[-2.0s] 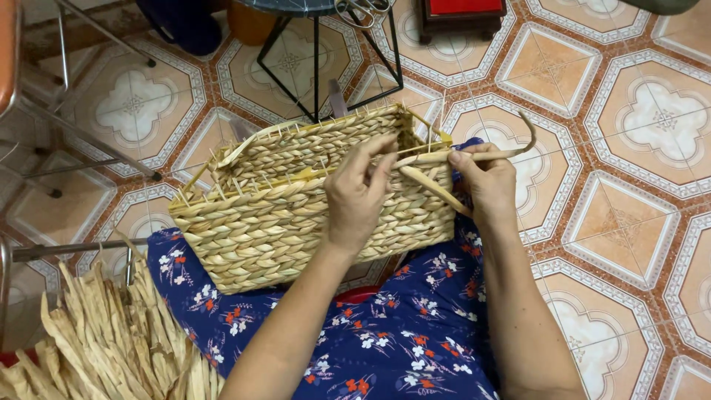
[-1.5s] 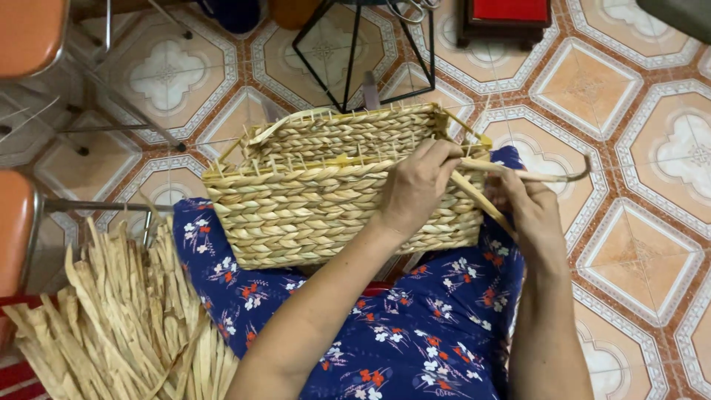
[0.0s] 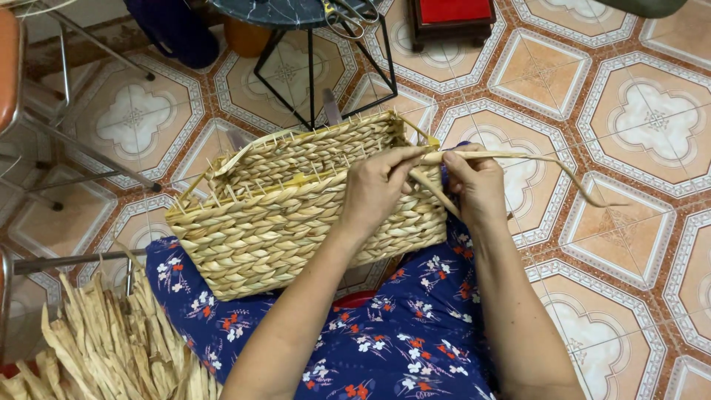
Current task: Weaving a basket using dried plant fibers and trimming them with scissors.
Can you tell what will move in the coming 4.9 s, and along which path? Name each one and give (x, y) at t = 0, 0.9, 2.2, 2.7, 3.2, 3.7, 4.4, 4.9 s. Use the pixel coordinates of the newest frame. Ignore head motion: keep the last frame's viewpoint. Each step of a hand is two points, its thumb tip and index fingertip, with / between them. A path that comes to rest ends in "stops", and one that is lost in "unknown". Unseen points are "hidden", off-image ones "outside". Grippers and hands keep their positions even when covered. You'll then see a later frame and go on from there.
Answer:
woven rectangular basket: (306, 209) (308, 210) (302, 210) (304, 210) (302, 210) (310, 212) (320, 196) (326, 207)
long dried fiber strand: (505, 156) (484, 146) (451, 162) (455, 164) (445, 160) (457, 140) (471, 142) (413, 113)
left hand: (411, 162)/(419, 151) (441, 174)/(435, 165) (428, 182)/(423, 168) (425, 180)/(419, 168) (421, 183)/(415, 172) (418, 185)/(409, 136) (266, 169)/(258, 149) (212, 230)/(191, 211)
right hand: (448, 155)/(454, 155) (500, 147)/(501, 139) (444, 152)/(435, 148) (433, 155)/(428, 153) (438, 148)/(431, 151) (473, 128)/(466, 128) (505, 138)/(495, 140) (422, 49)/(420, 39)

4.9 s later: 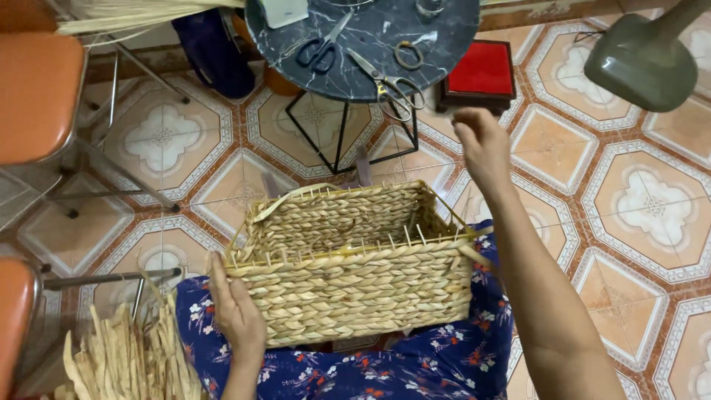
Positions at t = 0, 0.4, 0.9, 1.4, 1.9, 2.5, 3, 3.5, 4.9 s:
woven rectangular basket: (350, 267) (342, 259) (338, 262) (339, 258) (336, 261) (338, 263) stops
large metal scissors: (386, 84) (380, 78) (375, 72) (498, 118) (500, 239) (496, 236) (502, 233) (497, 243) (442, 244)
left hand: (233, 281)/(212, 256) (227, 282)/(203, 259) (229, 279)/(207, 257) (228, 278)/(205, 256) (225, 277)/(202, 256) (228, 277)/(203, 256) (235, 263)/(208, 243) (398, 220)/(392, 210) (390, 227)/(383, 223)
right hand: (463, 125)/(461, 115) (401, 104)/(408, 83) (377, 106)/(396, 75) (492, 136)/(482, 103) (507, 268)/(488, 228) (497, 257)/(486, 222) (506, 256)/(504, 220) (497, 270)/(491, 221) (445, 274)/(449, 223)

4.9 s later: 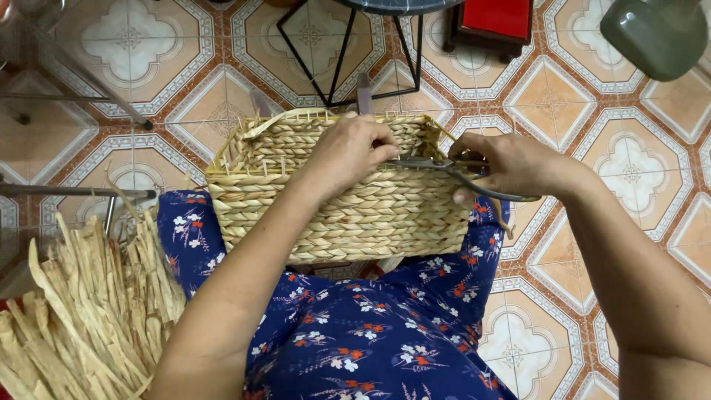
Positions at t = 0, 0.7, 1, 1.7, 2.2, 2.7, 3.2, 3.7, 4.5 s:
large metal scissors: (462, 172) (473, 164) (442, 172) (425, 170) (385, 169) (367, 171) (374, 163) (344, 173) (332, 171)
left hand: (398, 154)/(389, 150) (369, 139)/(363, 135) (375, 155)/(368, 149) (353, 129)/(346, 125) (303, 142)/(299, 136) (298, 149)/(294, 144) (264, 134)/(265, 130) (261, 145)/(263, 136) (212, 143)/(217, 136)
right hand: (450, 207)/(458, 158) (466, 196)/(470, 158) (436, 213)/(450, 160) (423, 197)/(425, 158) (381, 214)/(393, 156) (367, 213)/(376, 163) (375, 202)/(380, 156) (341, 214)/(351, 162) (333, 208)/(339, 162)

